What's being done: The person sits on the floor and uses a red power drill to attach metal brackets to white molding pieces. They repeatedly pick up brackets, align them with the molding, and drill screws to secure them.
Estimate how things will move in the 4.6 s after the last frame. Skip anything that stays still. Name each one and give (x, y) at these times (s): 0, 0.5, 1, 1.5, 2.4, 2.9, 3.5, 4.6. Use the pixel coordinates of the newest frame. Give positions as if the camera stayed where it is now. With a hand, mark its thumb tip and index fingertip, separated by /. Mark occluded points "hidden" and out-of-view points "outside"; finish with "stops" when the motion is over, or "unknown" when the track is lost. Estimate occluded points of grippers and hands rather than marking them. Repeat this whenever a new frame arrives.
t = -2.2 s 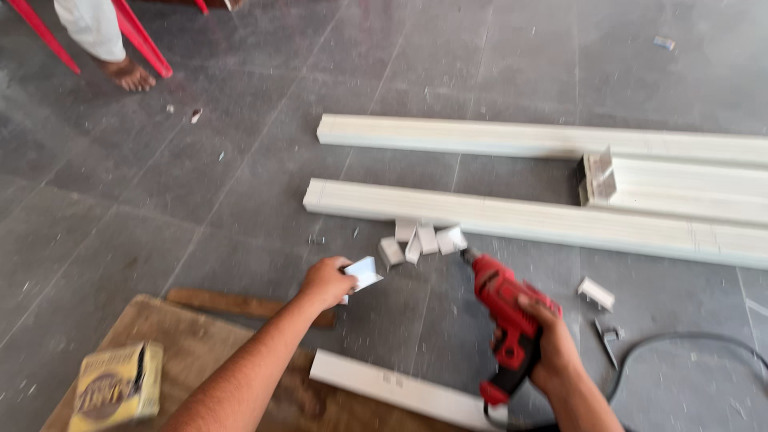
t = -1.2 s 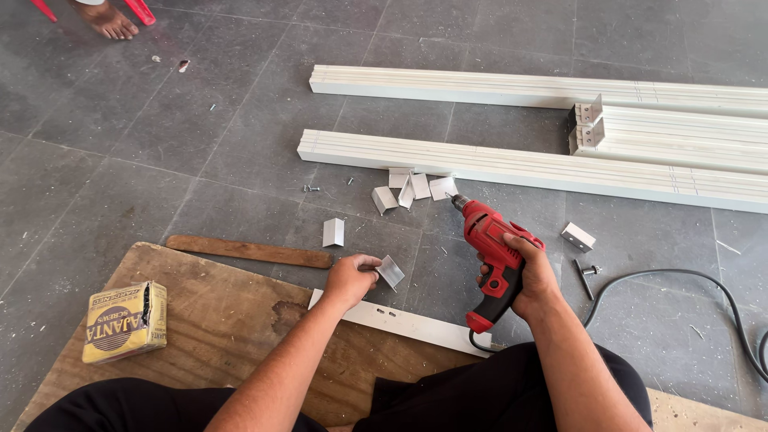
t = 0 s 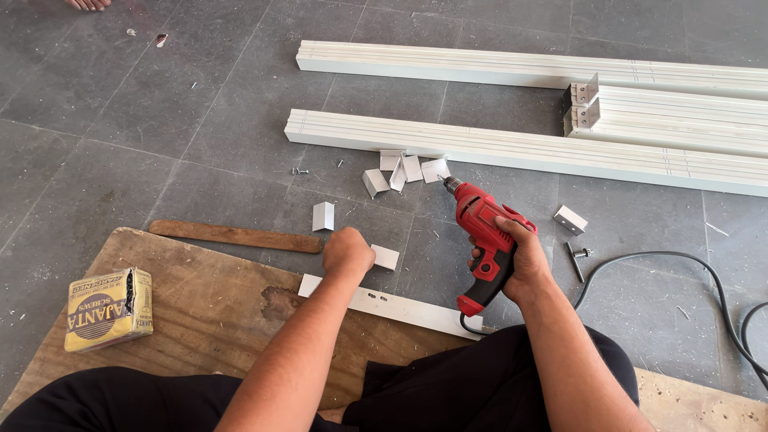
red power drill: (486, 232) (486, 234) (487, 233) (495, 236) (504, 237) stops
small white angle bracket: (384, 257) (382, 254) (383, 254) (387, 247) (438, 251) (443, 249) (439, 232) (434, 245)
small white angle bracket: (397, 176) (397, 176) (397, 176) (397, 176) (397, 176) (397, 176) (393, 173) (295, 114)
left hand: (362, 257)/(357, 251) (368, 259)/(359, 261) (366, 259)/(361, 261) (372, 254)/(364, 259) (414, 247)/(416, 255) (430, 247)/(415, 250) (386, 180)/(378, 178) (294, 125)/(280, 123)
right hand: (498, 219)/(485, 219) (497, 219)/(484, 219) (498, 219)/(484, 220) (517, 228)/(512, 237) (441, 242)/(441, 242) (445, 251)/(447, 244) (442, 231)/(444, 228) (436, 242)/(440, 239)

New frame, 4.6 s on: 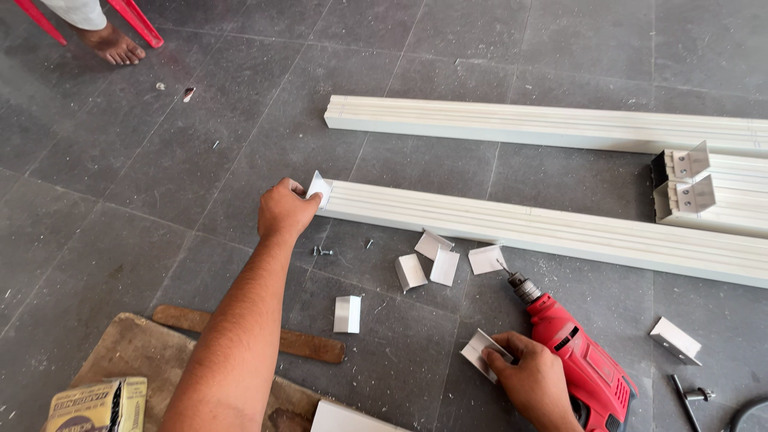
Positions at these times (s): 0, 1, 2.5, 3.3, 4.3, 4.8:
small white angle bracket: (319, 188) (319, 185) (319, 185) (319, 185) (320, 186) (499, 338)
left hand: (318, 198)/(302, 195) (319, 200)/(307, 194) (321, 199)/(307, 192) (320, 200)/(304, 193) (319, 199)/(305, 192) (451, 313)/(433, 286)
right hand: (486, 352)/(491, 345) (485, 354)/(489, 347) (484, 356)/(488, 348) (484, 355)/(487, 348) (487, 357)/(492, 347) (501, 330)/(480, 332)

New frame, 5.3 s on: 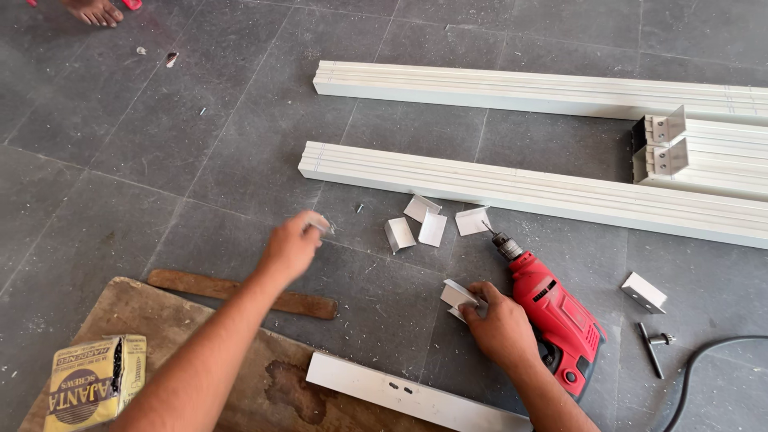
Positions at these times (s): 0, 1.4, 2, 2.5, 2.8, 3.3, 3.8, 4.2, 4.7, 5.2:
small white angle bracket: (319, 224) (484, 175) (483, 182) (485, 182) (485, 173) (436, 257) stops
small white angle bracket: (400, 234) (400, 234) (400, 234) (400, 234) (400, 234) (400, 234) (466, 190) (479, 185) stops
left hand: (319, 230)/(325, 224) (488, 195)/(472, 168) (476, 207)/(480, 165) (480, 206)/(479, 166) (482, 202)/(480, 159) (407, 260)/(401, 200) (467, 219)/(460, 171) (475, 208)/(475, 165) stops

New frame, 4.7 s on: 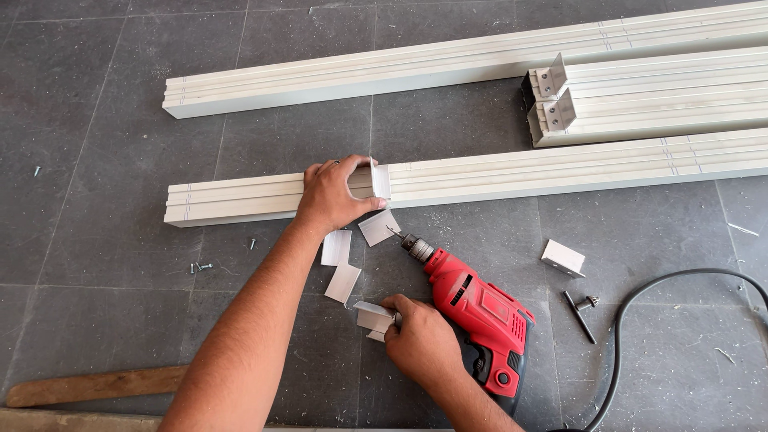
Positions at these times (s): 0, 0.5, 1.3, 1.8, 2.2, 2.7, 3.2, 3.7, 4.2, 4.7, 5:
small white angle bracket: (343, 282) (343, 282) (343, 282) (349, 268) (369, 184) (374, 184) (379, 183) stops
small white angle bracket: (380, 181) (381, 180) (354, 349) (342, 353) stops
left hand: (385, 208)/(368, 163) (384, 210)/(369, 164) (349, 332)/(353, 272) (348, 296)/(345, 244) (362, 208)/(360, 162) (371, 206)/(371, 162) (359, 198)/(369, 171) (362, 199)/(366, 175) (363, 201)/(366, 180) stops

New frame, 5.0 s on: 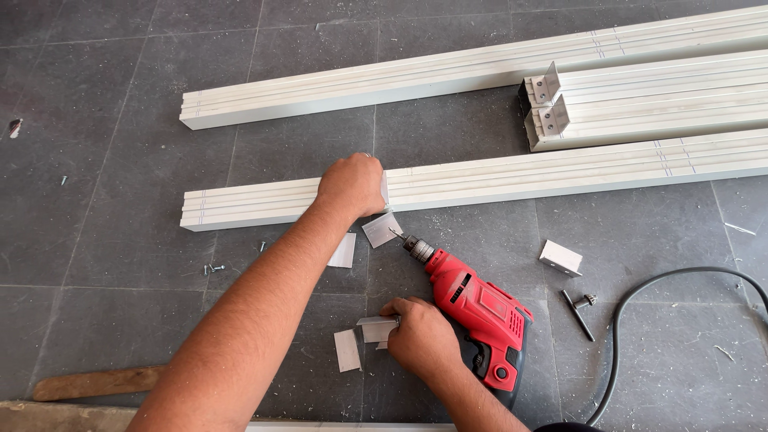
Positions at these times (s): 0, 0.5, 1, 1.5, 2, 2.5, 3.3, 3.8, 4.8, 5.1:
small white angle bracket: (378, 329) (379, 328) (379, 328) (378, 327) (376, 329) (376, 329) (378, 328) (381, 318) (373, 372) (328, 410)
small white angle bracket: (383, 344) (384, 343) (384, 342) (383, 344) (382, 345) (382, 345) (383, 344) (389, 336) (395, 316) (395, 316)
small white angle bracket: (384, 188) (373, 267) (382, 273) stops
small white angle bracket: (343, 250) (340, 251) (338, 253) (381, 189) (363, 185) (362, 186) (364, 218) (366, 270) stops
left hand: (366, 201)/(366, 186) (366, 298)/(374, 245) (327, 272)/(326, 231) (378, 211)/(363, 165) (364, 211)/(356, 171) (367, 212)/(358, 173) (368, 241)/(352, 200) (371, 290)/(350, 255) outside/(306, 395) (325, 427)/(314, 394)
right hand: (402, 329)/(386, 315) (402, 329)/(388, 313) (402, 327)/(388, 314) (401, 327)/(386, 314) (400, 330)/(386, 315) (401, 329)/(386, 315) (401, 327)/(388, 314) (398, 324)/(393, 305) (386, 370)/(383, 343) (350, 417)/(340, 386)

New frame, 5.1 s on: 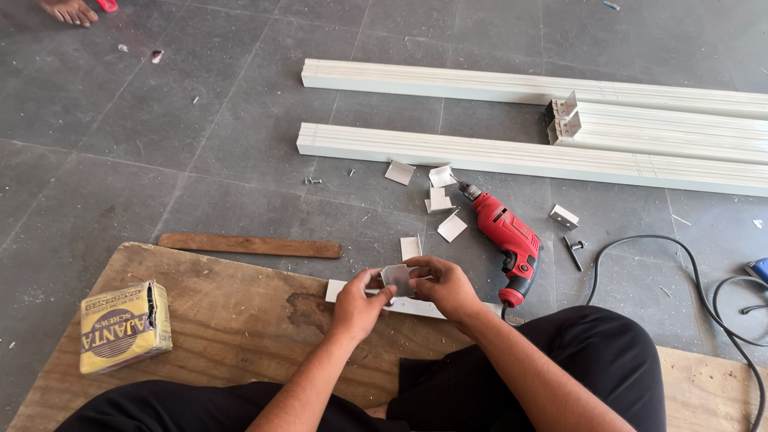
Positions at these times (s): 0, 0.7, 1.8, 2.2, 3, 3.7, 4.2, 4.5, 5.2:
small white angle bracket: (397, 280) (385, 268) (367, 259) (353, 252) (397, 295) stops
left hand: (397, 286)/(386, 270) (388, 279)/(372, 269) (368, 261)/(360, 260) (350, 254)/(348, 253) (407, 315)/(398, 285) (403, 306)/(399, 291) (403, 307)/(400, 293) (404, 307)/(399, 293) (406, 312)/(399, 292)
right hand: (414, 284)/(406, 266) (486, 212)/(485, 186) (408, 254)/(401, 251) (400, 258)/(387, 255) (432, 318)/(427, 295) (431, 319)/(424, 297) (432, 318)/(424, 296) (430, 310)/(426, 292) (432, 292)/(430, 277)

